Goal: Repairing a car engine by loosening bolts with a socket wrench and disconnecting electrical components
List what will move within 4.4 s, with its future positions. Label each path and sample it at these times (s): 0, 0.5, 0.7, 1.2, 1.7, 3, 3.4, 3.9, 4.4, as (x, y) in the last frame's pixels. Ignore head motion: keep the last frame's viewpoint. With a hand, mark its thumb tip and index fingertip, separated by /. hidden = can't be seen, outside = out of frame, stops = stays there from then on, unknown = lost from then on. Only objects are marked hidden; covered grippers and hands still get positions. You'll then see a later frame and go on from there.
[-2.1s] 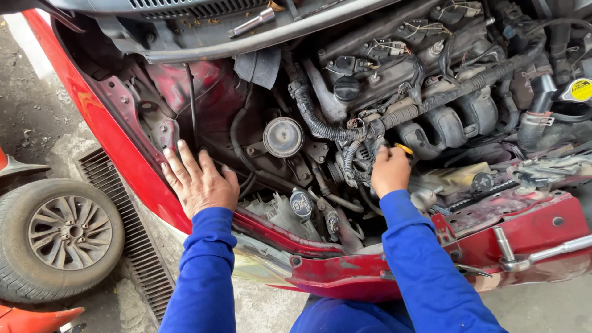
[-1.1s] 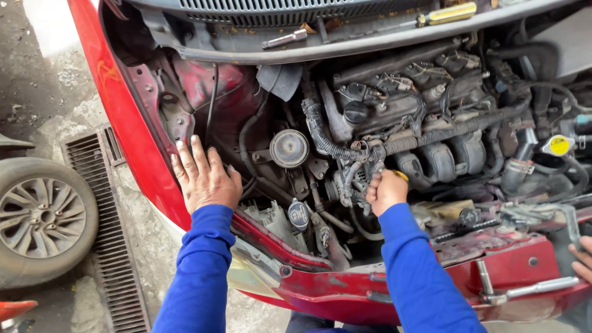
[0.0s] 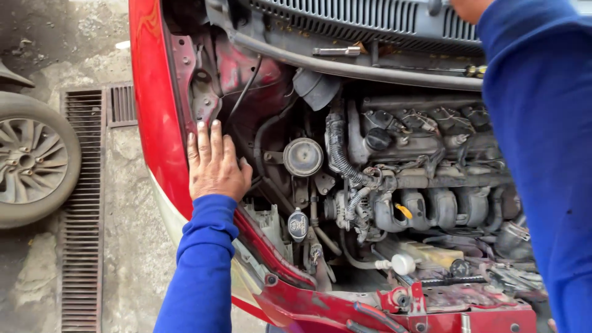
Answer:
small metal bolt: hidden hidden (537, 179) (478, 198) (481, 199) (478, 200) (482, 200) (482, 198) (485, 196)

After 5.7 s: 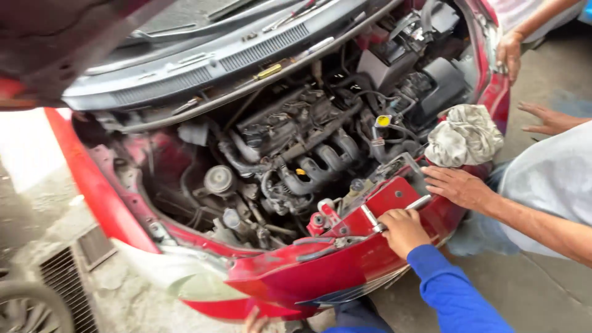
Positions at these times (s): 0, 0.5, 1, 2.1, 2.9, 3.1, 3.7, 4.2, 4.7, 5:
chrome ratchet socket wrench: (387, 223) (388, 214) (314, 223) (289, 181) (280, 179) (291, 165) (283, 186) (280, 192) (279, 199) (308, 159)
right hand: (385, 234)/(379, 221) (391, 223)/(386, 212) (317, 215)/(313, 218) (294, 184)/(295, 193) (292, 182)/(293, 192) (291, 184)/(293, 192) (292, 192)/(292, 199) (293, 186)/(294, 195) (294, 188)/(292, 194) (293, 192)/(294, 199)

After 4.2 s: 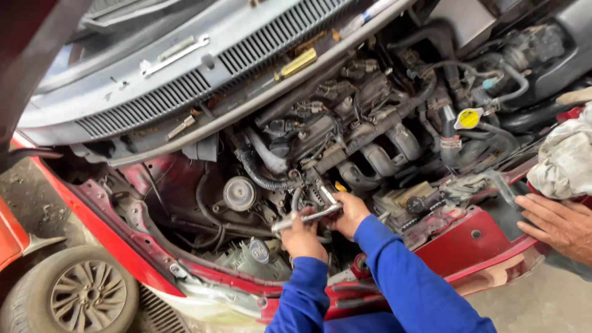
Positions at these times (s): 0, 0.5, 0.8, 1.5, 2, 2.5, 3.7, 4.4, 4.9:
chrome ratchet socket wrench: (316, 216) (315, 221) (352, 169) (317, 186) (338, 174) (341, 179) (341, 168) (316, 213) (318, 207)
left hand: (305, 205)/(304, 204) (289, 223)/(292, 221) (357, 176)/(345, 177) (328, 180)/(317, 181) (349, 182)/(341, 182) (348, 186)/(341, 183) (347, 176)/(340, 173) (306, 200)/(311, 208) (316, 195)/(312, 214)

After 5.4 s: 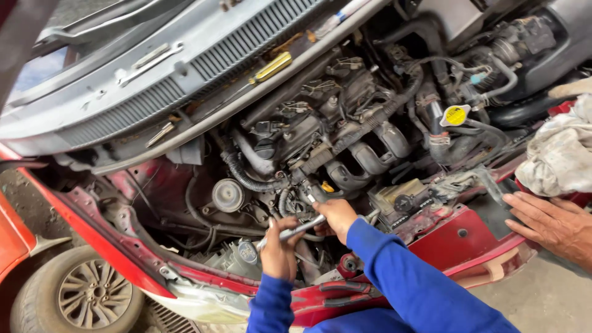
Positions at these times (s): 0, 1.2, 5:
chrome ratchet socket wrench: (302, 228) (392, 141) (376, 161)
left hand: (275, 220)/(295, 225) (407, 134)/(399, 130) (364, 157)/(368, 156)
right hand: (315, 202)/(318, 212) (395, 141)/(399, 146) (393, 148)/(392, 134)

